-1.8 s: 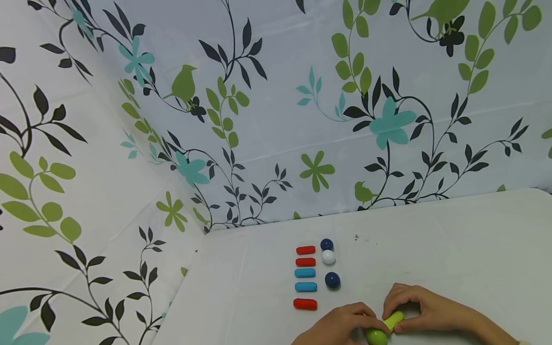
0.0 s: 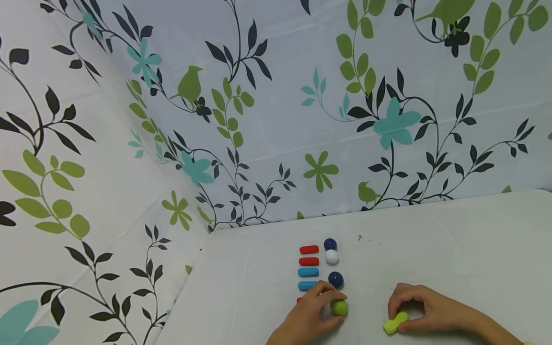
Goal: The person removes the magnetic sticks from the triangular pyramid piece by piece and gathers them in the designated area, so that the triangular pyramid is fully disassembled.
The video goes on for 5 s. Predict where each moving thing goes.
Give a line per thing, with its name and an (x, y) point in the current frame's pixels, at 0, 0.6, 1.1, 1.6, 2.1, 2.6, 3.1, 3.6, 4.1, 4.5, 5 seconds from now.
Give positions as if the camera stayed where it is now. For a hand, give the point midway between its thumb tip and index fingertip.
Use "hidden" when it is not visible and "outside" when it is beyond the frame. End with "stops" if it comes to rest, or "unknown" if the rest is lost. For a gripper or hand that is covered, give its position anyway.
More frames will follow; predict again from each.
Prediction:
lime green magnetic stick: (396, 323) (394, 323) (394, 328) (392, 328) (391, 327) (391, 331) (388, 329) (388, 330) (387, 338) (377, 342) (353, 343)
left hand: (341, 308) (340, 303) (343, 304) (352, 311) (340, 303) (347, 304) (370, 323) (379, 329) (376, 332) (368, 343) (345, 344)

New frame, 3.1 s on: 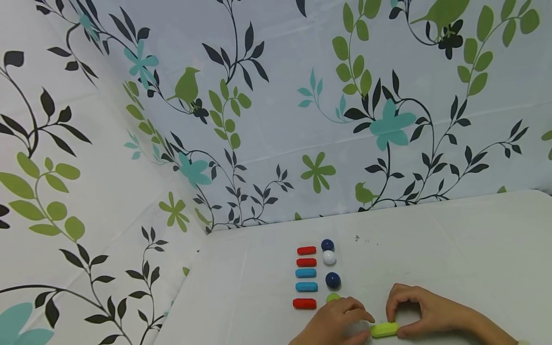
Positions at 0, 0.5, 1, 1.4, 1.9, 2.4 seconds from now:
lime green magnetic stick: (385, 330) (385, 330) (384, 338) (374, 342) (350, 343) (326, 337)
left hand: (367, 324) (376, 329) (373, 333) (365, 343) (342, 344) (319, 333)

